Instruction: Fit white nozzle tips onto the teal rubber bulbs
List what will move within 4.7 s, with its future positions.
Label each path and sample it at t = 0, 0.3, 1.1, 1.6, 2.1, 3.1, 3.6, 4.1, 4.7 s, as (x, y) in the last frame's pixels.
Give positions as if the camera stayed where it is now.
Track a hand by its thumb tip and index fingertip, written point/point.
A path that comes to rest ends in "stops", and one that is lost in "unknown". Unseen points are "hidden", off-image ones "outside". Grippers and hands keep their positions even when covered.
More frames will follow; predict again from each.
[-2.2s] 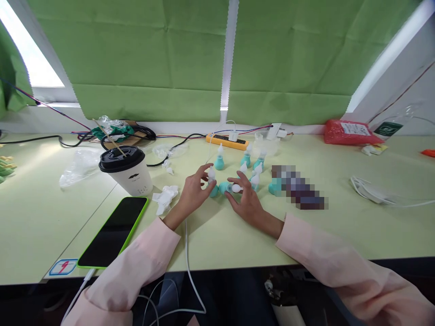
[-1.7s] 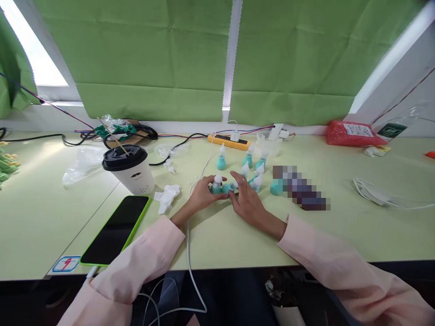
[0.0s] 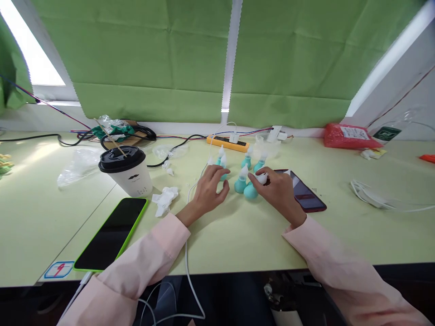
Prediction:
teal rubber bulb: (241, 185) (240, 186) (213, 186) (200, 182) (200, 179) (199, 182) stops
teal rubber bulb: (250, 191) (250, 191) (234, 183) (230, 182) stops
teal rubber bulb: (276, 190) (276, 190) (276, 190) (276, 190) (276, 190) (218, 189) (218, 191) (219, 195) hidden
white nozzle tip: hidden hidden hidden hidden hidden (227, 182) (228, 184) (228, 192) (230, 194)
left hand: (226, 181)/(230, 171) (242, 195)/(239, 172) (215, 190)/(209, 187) (203, 183)/(197, 180) (209, 179)/(198, 172) (229, 188)/(225, 194) (230, 191)/(226, 190) (227, 196)/(221, 193) (232, 201)/(226, 196)
right hand: (250, 176)/(257, 176) (247, 177)/(257, 177) (233, 176)/(237, 170) (227, 178)/(232, 176) (247, 167)/(254, 154) (241, 169)/(240, 170) (243, 177)/(246, 170) (244, 183)/(251, 172) (229, 195)/(236, 204)

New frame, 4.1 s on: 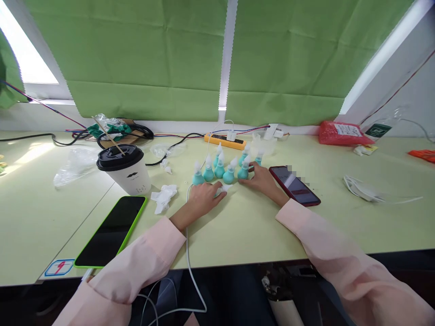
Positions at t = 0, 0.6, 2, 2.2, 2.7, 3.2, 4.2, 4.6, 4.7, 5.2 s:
teal rubber bulb: (217, 192) hidden (221, 197) (218, 193) (217, 191) (224, 199) (224, 206) (222, 193) (223, 189) (217, 186)
translucent white nozzle base: hidden hidden hidden hidden hidden (231, 197) (240, 196) (241, 185) stops
left hand: (226, 192)/(220, 190) (230, 197)/(224, 193) (233, 200)/(227, 198) (232, 195)/(225, 192) (224, 192)/(223, 189) (231, 202)/(225, 201) (227, 205)/(226, 207) (225, 198)/(227, 195) (226, 192)/(228, 189) (220, 190)/(223, 176)
right hand: (242, 180)/(248, 169) (228, 191)/(234, 200) (231, 184)/(242, 197) (232, 184)/(245, 193) (230, 192)/(233, 193) (230, 195)/(238, 199) (235, 184)/(245, 199) (236, 187)/(249, 191) (236, 188)/(246, 191) (236, 190)/(240, 190)

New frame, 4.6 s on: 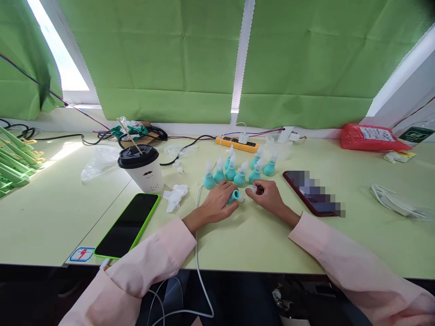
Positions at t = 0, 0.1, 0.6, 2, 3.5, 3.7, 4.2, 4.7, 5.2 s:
teal rubber bulb: (234, 196) (235, 191) (228, 188) (228, 192) stops
left hand: (236, 200)/(238, 198) (238, 194)/(239, 191) (231, 192)/(235, 178) (243, 192)/(243, 192) (243, 192)/(243, 195) (243, 193)/(242, 193) (242, 194)/(243, 195) stops
right hand: (247, 190)/(261, 194) (247, 191)/(258, 195) (247, 194)/(251, 194) (245, 195)/(244, 193) (244, 196)/(243, 195) (244, 195)/(243, 194) (244, 197)/(244, 197) (243, 197)/(242, 197) (248, 197)/(242, 193)

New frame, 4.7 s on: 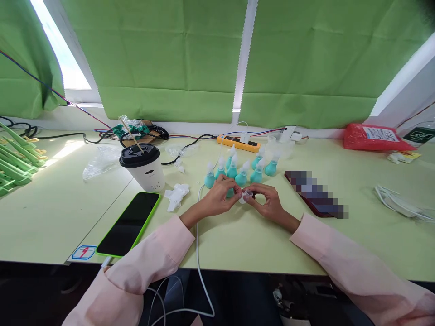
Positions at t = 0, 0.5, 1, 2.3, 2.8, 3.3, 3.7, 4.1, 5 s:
teal rubber bulb: (209, 180) (209, 180) (209, 180) hidden (210, 175) (247, 198) (252, 195) (257, 193) (257, 193)
translucent white nozzle base: (247, 193) (249, 193) (257, 186) (251, 192) stops
left hand: (242, 195)/(241, 198) (243, 192)/(243, 197) (241, 192)/(241, 195) (230, 184)/(233, 179) (216, 170)/(214, 160) (242, 186)/(235, 179) (234, 174)/(237, 183) (228, 173)/(224, 183) (244, 192)/(240, 191)
right hand: (245, 197)/(244, 197) (249, 196)/(243, 193) (256, 185)/(255, 186) (250, 193)/(251, 192) (254, 186)/(255, 185) (244, 209)/(249, 183) (246, 201)/(243, 187) (250, 194)/(245, 184) (250, 195)/(251, 186)

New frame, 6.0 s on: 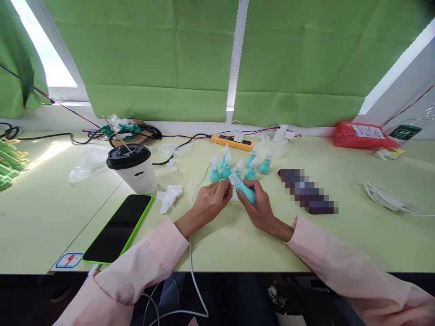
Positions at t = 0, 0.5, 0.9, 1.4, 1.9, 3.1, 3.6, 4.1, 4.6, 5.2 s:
teal rubber bulb: (247, 192) (254, 185) (253, 192) (245, 202) (246, 203) (240, 183) (238, 185) (238, 185) (243, 178) (239, 182)
teal rubber bulb: (234, 178) (234, 178) (234, 178) (234, 178) (234, 178) (234, 178) (234, 178) (234, 178) (234, 181) (227, 189)
translucent white nozzle base: (235, 180) (244, 172) (238, 182) (232, 196) (228, 198) (207, 180) (220, 201) stops
white nozzle tip: hidden hidden hidden (238, 166) (238, 166) (238, 166) (238, 166) (238, 166) (225, 171) (215, 165)
left hand: (230, 189)/(230, 188) (227, 199)/(225, 202) (223, 193)/(226, 194) (236, 188)/(224, 203) (231, 187)/(220, 201) (214, 180)/(209, 180) (223, 207)/(224, 201) (230, 178)/(230, 168) (227, 176)/(231, 169) (220, 170)/(217, 167)
right hand: (239, 193)/(242, 187) (249, 183)/(251, 179) (243, 193)/(248, 188) (232, 207)/(240, 199) (234, 212)/(242, 205) (243, 182)/(242, 175) stops

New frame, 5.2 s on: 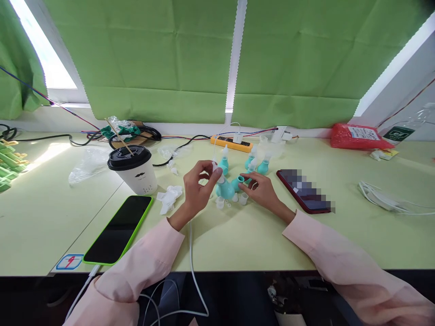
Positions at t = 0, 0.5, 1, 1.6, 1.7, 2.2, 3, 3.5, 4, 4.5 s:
teal rubber bulb: (227, 189) (247, 198) (248, 194) (249, 193) stops
white nozzle tip: (215, 167) (226, 175) (220, 176) (208, 194) (208, 195) hidden hidden hidden hidden hidden
left hand: (220, 171)/(217, 168) (231, 178)/(229, 177) (221, 169)/(228, 178) (214, 183)/(212, 188) (214, 182)/(212, 185) (233, 193)/(234, 187) (230, 187)/(231, 187) (230, 188)/(231, 188) (231, 187)/(234, 180) (230, 190)/(232, 189)
right hand: (239, 185)/(238, 177) (237, 203)/(240, 188) (238, 200)/(235, 188) (239, 195)/(238, 187) (238, 195)/(238, 188) (238, 195)/(239, 195) (239, 192)/(241, 195) stops

